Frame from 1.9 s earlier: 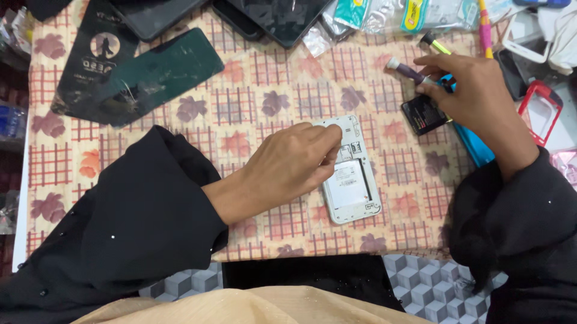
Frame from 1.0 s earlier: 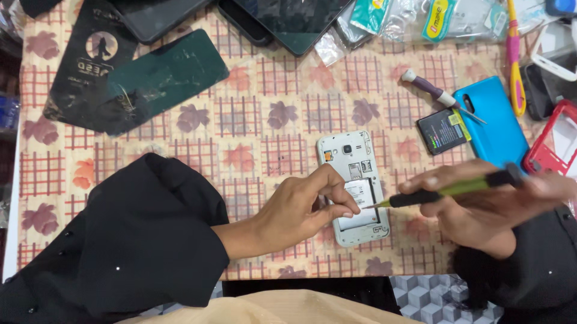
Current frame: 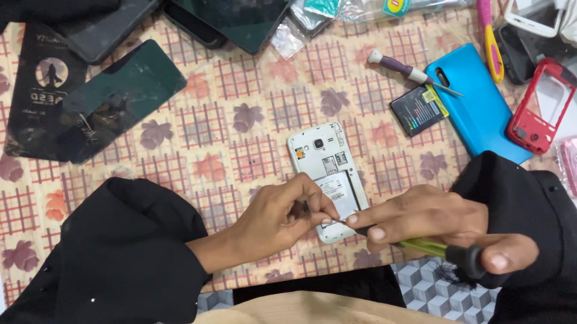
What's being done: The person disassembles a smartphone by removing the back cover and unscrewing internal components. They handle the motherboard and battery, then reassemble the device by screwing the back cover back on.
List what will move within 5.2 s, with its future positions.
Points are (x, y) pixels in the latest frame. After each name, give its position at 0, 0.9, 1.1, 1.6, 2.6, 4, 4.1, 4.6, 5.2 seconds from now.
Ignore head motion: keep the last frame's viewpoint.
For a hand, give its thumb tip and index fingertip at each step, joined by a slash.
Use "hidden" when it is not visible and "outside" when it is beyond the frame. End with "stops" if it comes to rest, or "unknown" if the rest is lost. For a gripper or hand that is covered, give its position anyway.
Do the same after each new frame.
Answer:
green and black screwdriver: (415, 243) (426, 236) (423, 236) (399, 245) (385, 245) (375, 256) (382, 258) (408, 242) (413, 257)
left hand: (325, 214)/(313, 206) (329, 251)/(334, 195) (325, 243)/(333, 191) (327, 244)/(333, 192) (324, 249)/(333, 192) (299, 233)/(290, 225) (306, 236)/(300, 228) (316, 242)/(314, 226) (316, 242)/(313, 223)
right hand: (493, 250)/(384, 234) (420, 244)/(408, 225) (397, 246)/(391, 228) (443, 248)/(378, 242) (425, 251)/(368, 229) (416, 281)/(351, 243) (415, 276)/(354, 242) (376, 255)/(380, 244) (386, 267)/(372, 245)

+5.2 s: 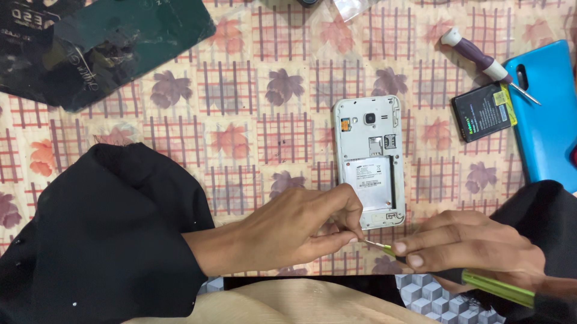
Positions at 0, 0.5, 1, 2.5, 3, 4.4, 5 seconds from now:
green and black screwdriver: (471, 279) (468, 280) (463, 279) (426, 271) (420, 276) (429, 270) (423, 275)
left hand: (354, 239)/(354, 217) (352, 240)/(349, 224) (353, 242)/(367, 217) (264, 143)/(278, 131) (254, 143)/(262, 148) (344, 226)/(355, 205) (344, 233)/(359, 219)
right hand: (433, 281)/(420, 254) (438, 282)/(421, 259) (437, 284)/(418, 253) (417, 287)/(394, 246) (423, 289)/(389, 247) (411, 276)/(389, 253) (425, 292)/(392, 248)

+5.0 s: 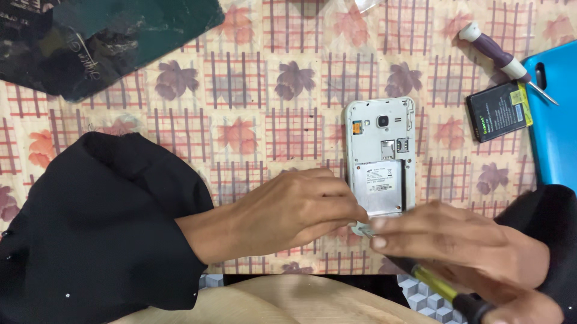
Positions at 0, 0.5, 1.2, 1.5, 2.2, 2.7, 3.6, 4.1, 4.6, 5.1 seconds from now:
green and black screwdriver: (427, 277) (462, 287) (460, 290) (450, 287) (483, 278) (469, 275) (464, 270) (466, 263) (461, 284) (472, 268)
left hand: (347, 232)/(363, 218) (347, 238)/(357, 232) (350, 236)/(361, 232) (351, 238)/(363, 233) (346, 223)/(360, 187) (345, 222)/(360, 187) (343, 212)/(357, 189) (342, 210)/(358, 188) (348, 210)/(362, 188) (272, 150)/(285, 128)
right hand: (428, 294)/(397, 249) (483, 298)/(444, 266) (469, 294)/(445, 268) (447, 292)/(431, 271) (473, 277)/(451, 254) (455, 268)/(440, 249) (541, 301)/(438, 272) (534, 283)/(425, 255) (408, 267)/(413, 236) (535, 289)/(434, 241)

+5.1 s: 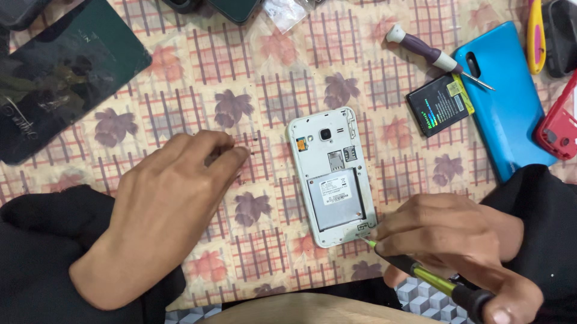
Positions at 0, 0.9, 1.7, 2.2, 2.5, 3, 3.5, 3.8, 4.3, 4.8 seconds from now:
green and black screwdriver: (424, 274) (420, 288) (419, 277) (465, 261) (453, 277) (451, 280) (454, 291) (441, 294) (437, 299) (438, 302)
left hand: (225, 181)/(235, 157) (229, 180)/(244, 164) (245, 184)/(244, 164) (217, 178)/(240, 152) (223, 176)/(240, 155) (228, 200)/(238, 188) (323, 262)/(312, 253) (333, 268)/(320, 255) (329, 263)/(321, 250) (322, 257)/(323, 247)
right hand: (478, 290)/(390, 249) (414, 290)/(394, 266) (474, 300)/(398, 262) (402, 260)/(411, 231) (411, 263)/(423, 239) (411, 270)/(420, 244) (407, 288)/(402, 260) (422, 291)/(407, 268) (408, 299)/(411, 276) (429, 300)/(415, 289)

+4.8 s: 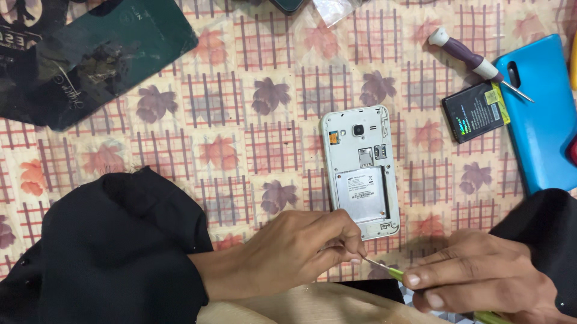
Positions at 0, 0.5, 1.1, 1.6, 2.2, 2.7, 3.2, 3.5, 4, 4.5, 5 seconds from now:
green and black screwdriver: (464, 307) (485, 302) (484, 283) (476, 266) (473, 255) (466, 280) (470, 274) (476, 275) (480, 272) (476, 278) (492, 263)
white smartphone with open back: (361, 173) (361, 173) (361, 173) (361, 173) (361, 173) (361, 173) (361, 173) (361, 173) (360, 178) (350, 190) (349, 203)
left hand: (344, 252)/(347, 242) (355, 256)/(361, 225) (347, 245)/(351, 220) (348, 246)/(353, 220) (343, 237)/(352, 219) (340, 244)/(354, 221) (341, 251)/(355, 233) (344, 265)/(358, 249) (352, 268)/(369, 243) (343, 278)/(366, 257) (283, 166)/(286, 149)
right hand: (456, 305)/(440, 293) (458, 305)/(470, 289) (437, 272)/(463, 254) (510, 283)/(419, 243) (535, 281)/(437, 251) (448, 292)/(424, 249) (508, 292)/(429, 255) (541, 296)/(438, 270) (470, 291)/(438, 248) (434, 293)/(429, 255) (446, 257)/(454, 233)

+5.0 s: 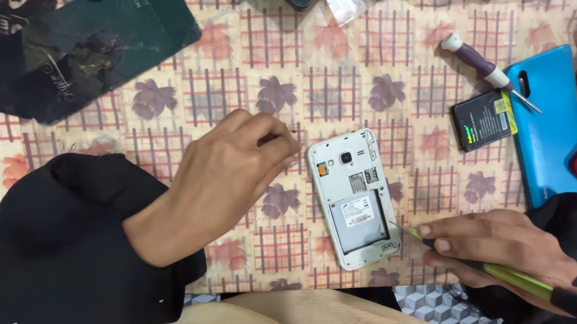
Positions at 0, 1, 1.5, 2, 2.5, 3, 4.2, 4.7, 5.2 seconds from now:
green and black screwdriver: (491, 269) (491, 271) (478, 278) (475, 276) (485, 221) (477, 201) (457, 200) (446, 216) (464, 190)
white smartphone with open back: (353, 199) (353, 199) (353, 199) (353, 199) (353, 199) (353, 199) (353, 199) (353, 199) (360, 209)
left hand: (288, 161)/(291, 145) (345, 227)/(342, 208) (346, 224)/(345, 206) (346, 227)/(347, 211) (333, 198)/(337, 188) (330, 192)/(334, 180) (295, 139)/(294, 126) (320, 182)/(318, 172) (332, 187)/(332, 175)
right hand: (444, 261)/(455, 238) (467, 286)/(463, 255) (431, 282)/(444, 252) (420, 278)/(436, 252) (462, 251)/(438, 212) (449, 220)/(450, 186) (424, 212)/(423, 183) (418, 226)/(406, 192) (419, 219)/(433, 174)

